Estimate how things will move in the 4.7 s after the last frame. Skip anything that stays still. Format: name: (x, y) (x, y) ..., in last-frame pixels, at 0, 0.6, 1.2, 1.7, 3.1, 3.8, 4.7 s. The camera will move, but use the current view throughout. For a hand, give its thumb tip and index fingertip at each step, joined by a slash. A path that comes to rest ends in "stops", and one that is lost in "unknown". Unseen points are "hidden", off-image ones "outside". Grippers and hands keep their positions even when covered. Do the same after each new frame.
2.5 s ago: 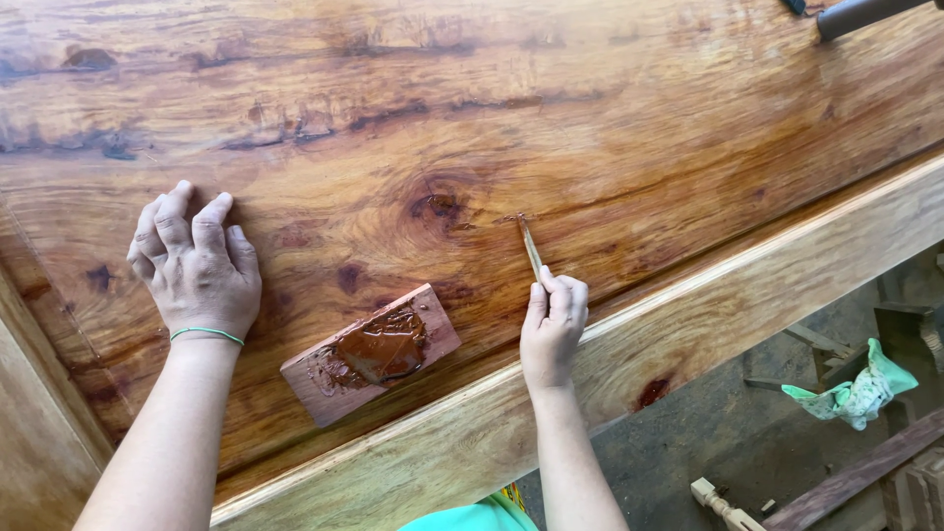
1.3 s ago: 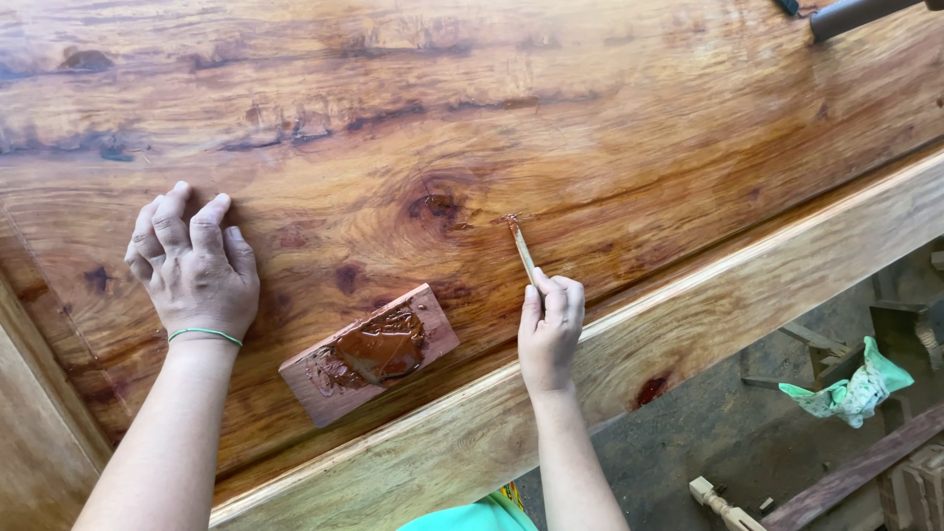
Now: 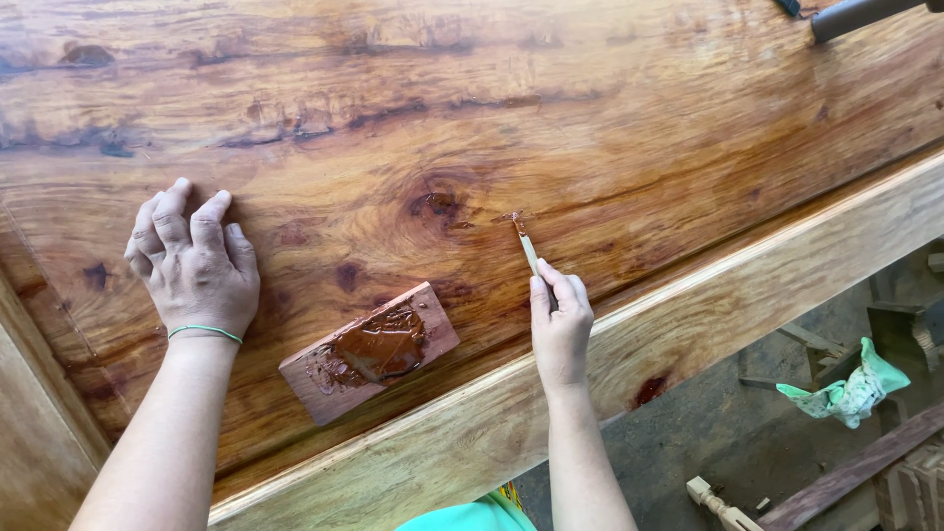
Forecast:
thin wooden applicator stick: (529, 252) (524, 250) (521, 250) (529, 246) (527, 250) (497, 292) (439, 357)
right hand: (535, 280)/(538, 262) (529, 282)/(531, 266) (527, 279)/(528, 263) (535, 274)/(536, 258) (531, 282)/(534, 266) (507, 314)/(503, 295) (467, 380)/(460, 360)

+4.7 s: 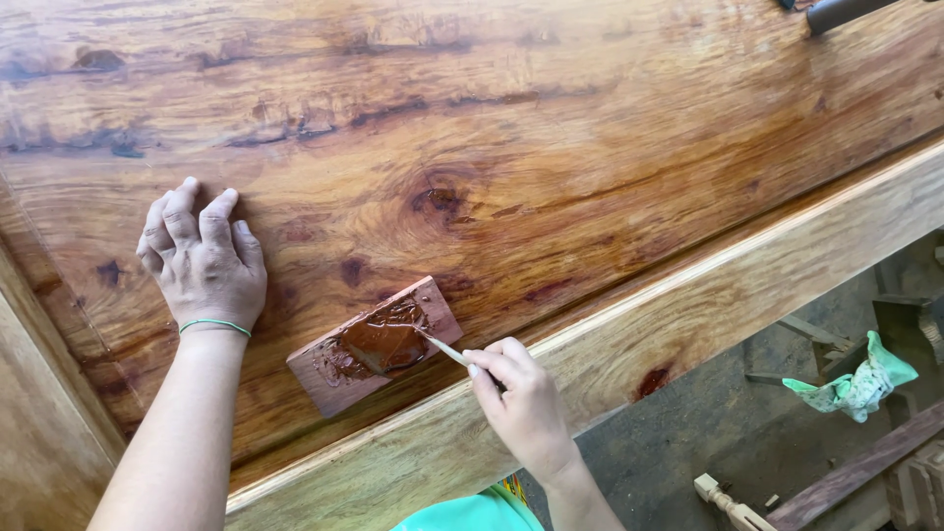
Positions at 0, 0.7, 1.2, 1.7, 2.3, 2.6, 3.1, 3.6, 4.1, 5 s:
thin wooden applicator stick: (444, 348) (455, 338) (473, 341) (561, 243) (541, 243) (555, 239) (535, 242) (536, 242) (531, 242) (546, 236)
right hand: (471, 371)/(464, 351) (480, 356)/(467, 344) (498, 357)/(486, 346) (569, 270)/(573, 254) (550, 271)/(552, 257) (562, 266)/(565, 252) (545, 270)/(546, 255) (548, 271)/(548, 255) (545, 272)/(544, 255) (555, 265)/(558, 249)

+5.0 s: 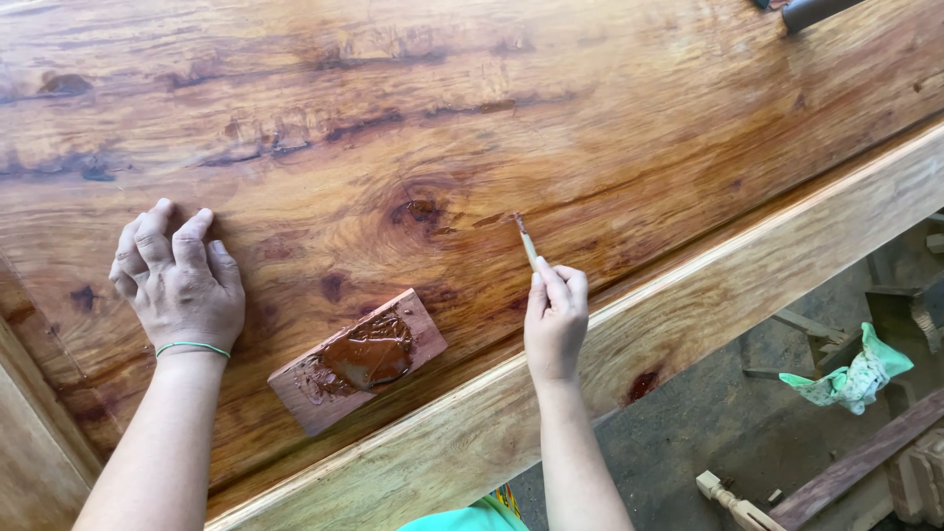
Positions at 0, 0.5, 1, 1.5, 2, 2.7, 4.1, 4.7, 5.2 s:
thin wooden applicator stick: (528, 246) (533, 248) (533, 248) (519, 248) (508, 256) (422, 352) (525, 254) (533, 249) (538, 249)
right hand: (538, 274)/(540, 259) (542, 273)/(541, 261) (543, 275)/(543, 261) (528, 279)/(527, 262) (520, 284)/(518, 269) (451, 375)/(439, 357) (535, 283)/(535, 268) (543, 278)/(543, 262) (548, 276)/(546, 262)

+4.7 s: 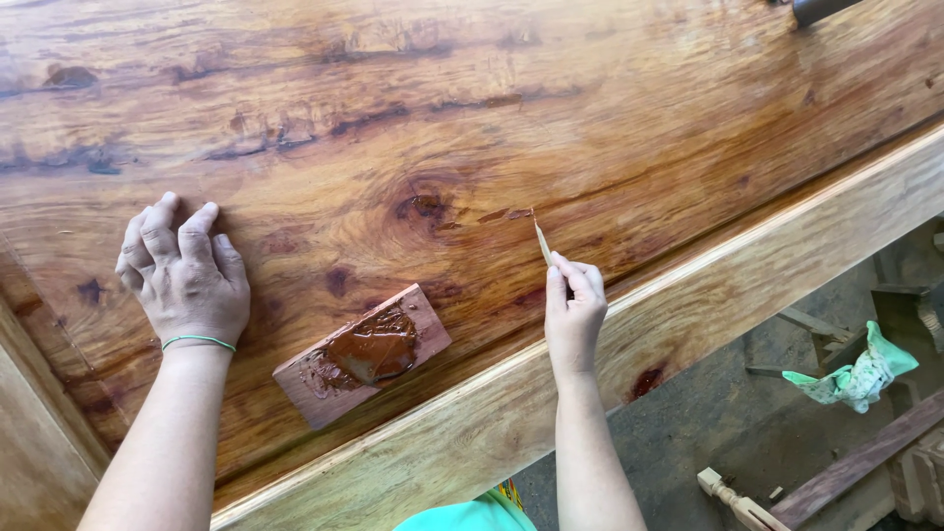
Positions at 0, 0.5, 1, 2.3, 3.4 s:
thin wooden applicator stick: (541, 242) (547, 241) (542, 240) (534, 246) (523, 249)
right hand: (552, 270)/(552, 255) (556, 269)/(554, 255) (554, 268)/(552, 254) (545, 272)/(541, 259) (535, 276)/(533, 262)

